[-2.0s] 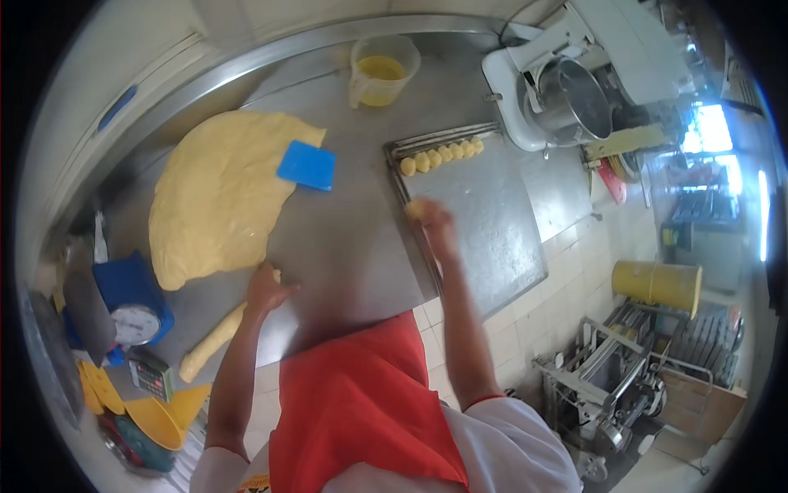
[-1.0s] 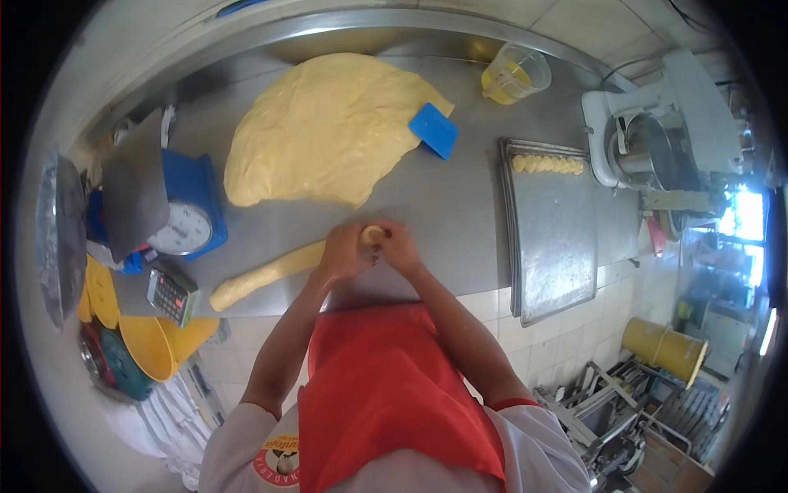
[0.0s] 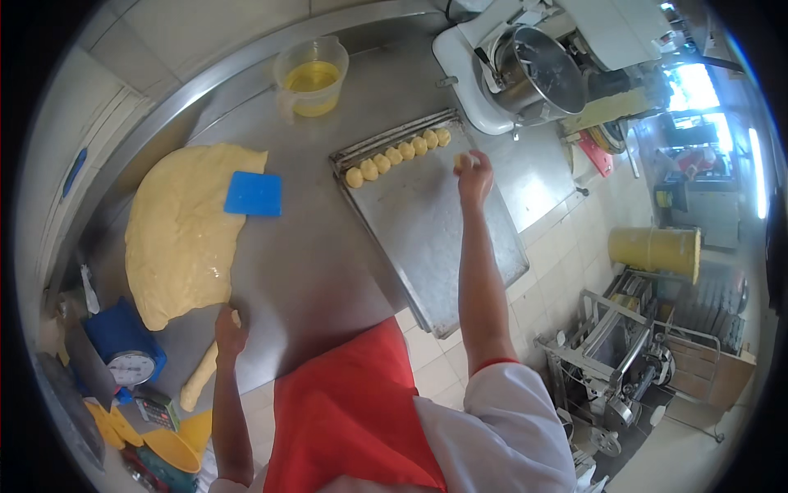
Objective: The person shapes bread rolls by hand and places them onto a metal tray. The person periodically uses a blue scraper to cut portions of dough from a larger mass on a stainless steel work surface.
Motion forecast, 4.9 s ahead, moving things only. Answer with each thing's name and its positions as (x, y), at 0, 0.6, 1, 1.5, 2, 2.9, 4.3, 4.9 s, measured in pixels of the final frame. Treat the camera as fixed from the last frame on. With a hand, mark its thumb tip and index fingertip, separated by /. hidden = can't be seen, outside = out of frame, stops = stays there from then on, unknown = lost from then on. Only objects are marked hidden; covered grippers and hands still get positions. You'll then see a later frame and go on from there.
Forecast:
long dough rope: (207, 364) (215, 355) (210, 363) (280, 328) (265, 285) (237, 301) (268, 333) (257, 335)
small dough ball: (462, 161) (454, 131) stops
left hand: (244, 323)/(236, 309) (219, 368)/(200, 351) (209, 369)/(205, 356) (343, 340)/(335, 317) (281, 288)/(240, 273) (186, 305)/(156, 315) (350, 295)/(346, 280) (349, 280)/(345, 275)
right hand: (465, 158)/(467, 155) (354, 209)/(364, 194) (248, 335)/(236, 329) (345, 326)/(335, 305) (299, 234)/(293, 202) (279, 230)/(293, 194) (352, 287)/(354, 280) (350, 273)/(359, 274)

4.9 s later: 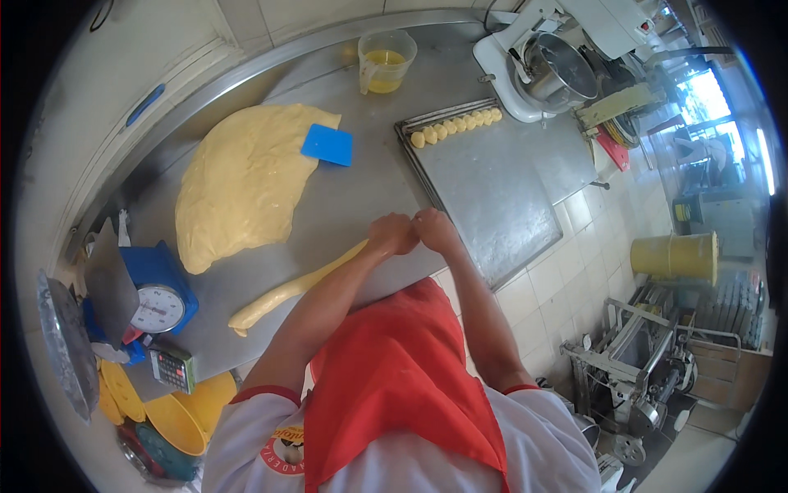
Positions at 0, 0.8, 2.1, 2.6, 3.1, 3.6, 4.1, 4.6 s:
long dough rope: (308, 281) (315, 279) (306, 284) (299, 285) (297, 287) stops
small dough ball: hidden hidden hidden hidden (405, 252) (446, 144) stops
left hand: (405, 234)/(401, 232) (382, 241)/(374, 210) (368, 251)/(363, 225) (378, 254)/(373, 239) (373, 235)/(363, 237) (352, 253)/(348, 226) (372, 250)/(366, 240) (355, 235)/(349, 238)
right hand: (411, 218)/(417, 224) (410, 174)/(423, 163) (433, 148)/(444, 145) (371, 226)/(369, 226) (400, 240)/(396, 247) (444, 143)/(455, 141) (368, 229)/(364, 226) (393, 244)/(386, 251)

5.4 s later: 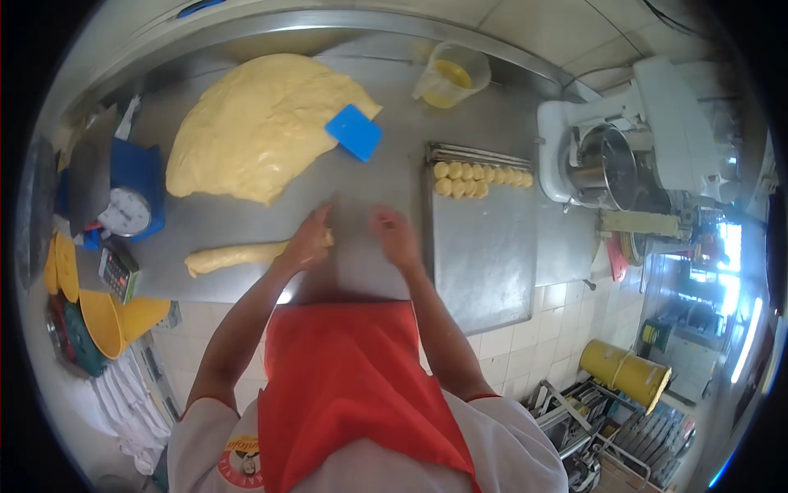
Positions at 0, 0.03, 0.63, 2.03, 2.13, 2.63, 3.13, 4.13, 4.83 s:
long dough rope: (259, 253) (257, 254) (259, 251) (245, 252) (248, 251) (272, 245) (302, 262) (279, 262) (298, 262)
small dough ball: hidden hidden hidden hidden hidden (434, 241) (502, 191) stops
small dough ball: hidden hidden hidden hidden hidden hidden hidden (423, 274) (513, 193)
left hand: (329, 239)/(330, 205) (330, 239)/(330, 204) (338, 243)/(336, 243) (318, 243)/(315, 239) (322, 239)/(319, 238) (383, 235)/(364, 228) (377, 262)/(387, 230) (393, 250)/(380, 239) (372, 256)/(379, 221)
right hand: (385, 217)/(393, 204) (353, 229)/(356, 213) (341, 220)/(348, 228) (318, 223)/(320, 219) (324, 219)/(329, 223) (437, 239)/(432, 233) (495, 192)/(506, 193) (426, 272)/(415, 268) (470, 206)/(481, 202)

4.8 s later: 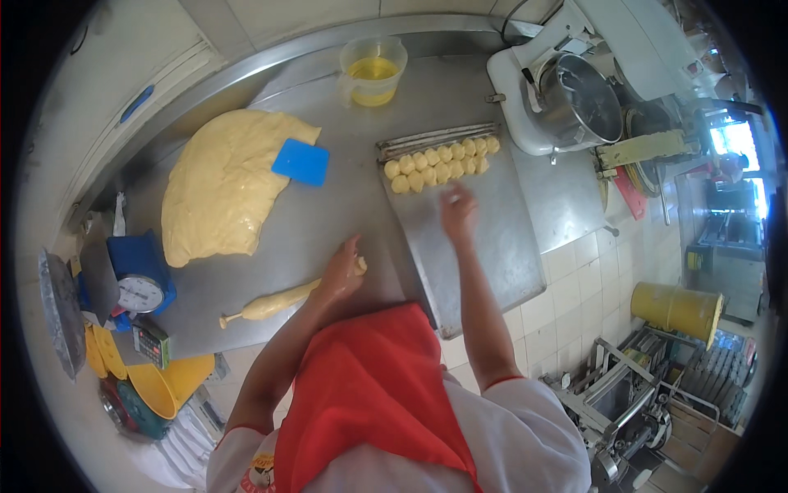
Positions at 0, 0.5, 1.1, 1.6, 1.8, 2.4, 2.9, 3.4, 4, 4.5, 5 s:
long dough rope: (291, 296) (292, 295) (279, 300) (277, 302) (277, 302) (303, 287) (296, 243) (287, 284) (295, 286) stops
small dough ball: hidden hidden (484, 203) (493, 162) stops
left hand: (359, 271)/(356, 236) (366, 276)/(364, 276) (349, 268)/(336, 249) (336, 275)/(330, 256) (333, 274)/(329, 241) (308, 300)/(297, 277) (254, 243)/(228, 228) (327, 299)/(320, 268) (273, 256)/(245, 234) (273, 230)/(261, 215) (240, 218)/(219, 194)
right hand: (440, 193)/(453, 183) (367, 258)/(372, 263) (486, 195)/(484, 197) (495, 161)/(495, 161) (488, 163)/(494, 157) (345, 282)/(352, 266) (309, 195)/(328, 167) (299, 275)/(307, 253) (358, 86)/(366, 72) (342, 74)/(344, 73) (242, 213)/(247, 185)

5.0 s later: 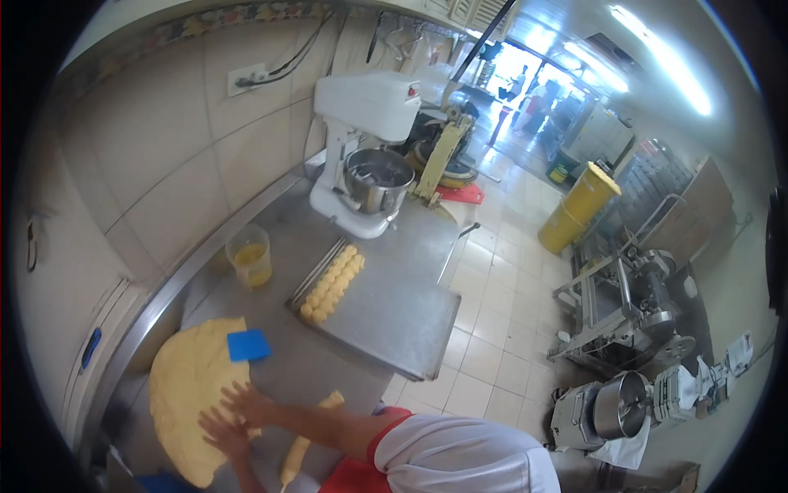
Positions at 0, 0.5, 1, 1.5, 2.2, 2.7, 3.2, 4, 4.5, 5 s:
long dough rope: (302, 444) (307, 439) (299, 449) (307, 441) (294, 466) (292, 459) (298, 444) (306, 450) (312, 444) (341, 405)
small dough ball: hidden hidden hidden (352, 401) (363, 255) stops
small dough ball: hidden hidden hidden hidden hidden hidden (340, 435) (330, 321) stops
left hand: (230, 415)/(202, 405) (340, 399)/(329, 388) (331, 399)/(325, 397) (323, 397)/(314, 399) (314, 416)/(304, 403) (324, 419)/(314, 409) (293, 407)/(297, 410) (334, 400)/(309, 379) (341, 406)/(337, 409) (371, 362)/(353, 364)
right hand: (229, 412)/(218, 389) (361, 375)/(360, 375) (318, 383)/(318, 378) (344, 396)/(344, 402) (357, 263)/(367, 252) (306, 406)/(306, 405) (328, 435)/(326, 438) (328, 387)/(323, 382) (327, 393)/(336, 396) (355, 312)/(354, 309)

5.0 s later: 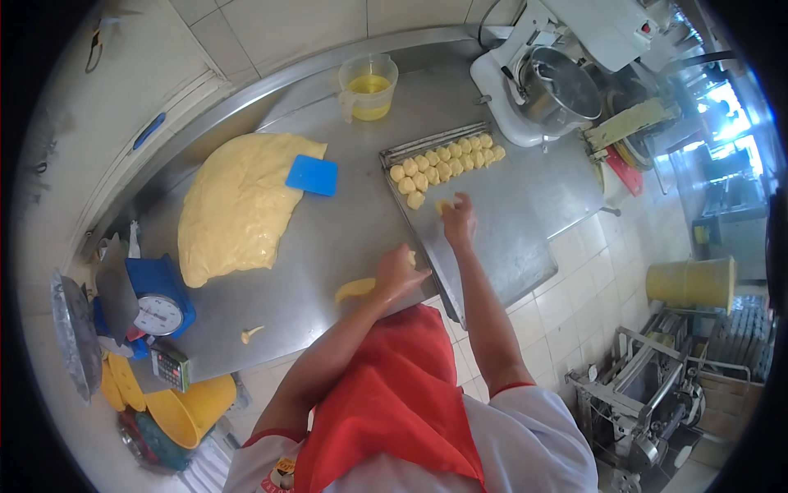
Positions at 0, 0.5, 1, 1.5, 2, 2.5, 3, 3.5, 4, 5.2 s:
long dough rope: (368, 285) (400, 265) (371, 281) (379, 275) (397, 270) (390, 269) (383, 268) (389, 269) (364, 285) (383, 273)
small dough ball: (443, 207) (429, 197) stops
left hand: (425, 268)/(407, 257) (411, 275)/(408, 237) (415, 272)/(410, 270) (407, 268)/(406, 246) (408, 283)/(411, 255) (412, 272)/(404, 268) (392, 270)/(390, 246) (397, 279)/(394, 244) (398, 279)/(396, 276) (387, 287)/(390, 262)
right hand: (448, 206)/(450, 202) (407, 255)/(406, 253) (411, 257)/(416, 256) (438, 189)/(444, 185) (407, 263)/(405, 257) (413, 261)/(418, 264) (452, 186)/(456, 182) (399, 264)/(395, 260) (402, 253)/(408, 261) (390, 262)/(386, 259)

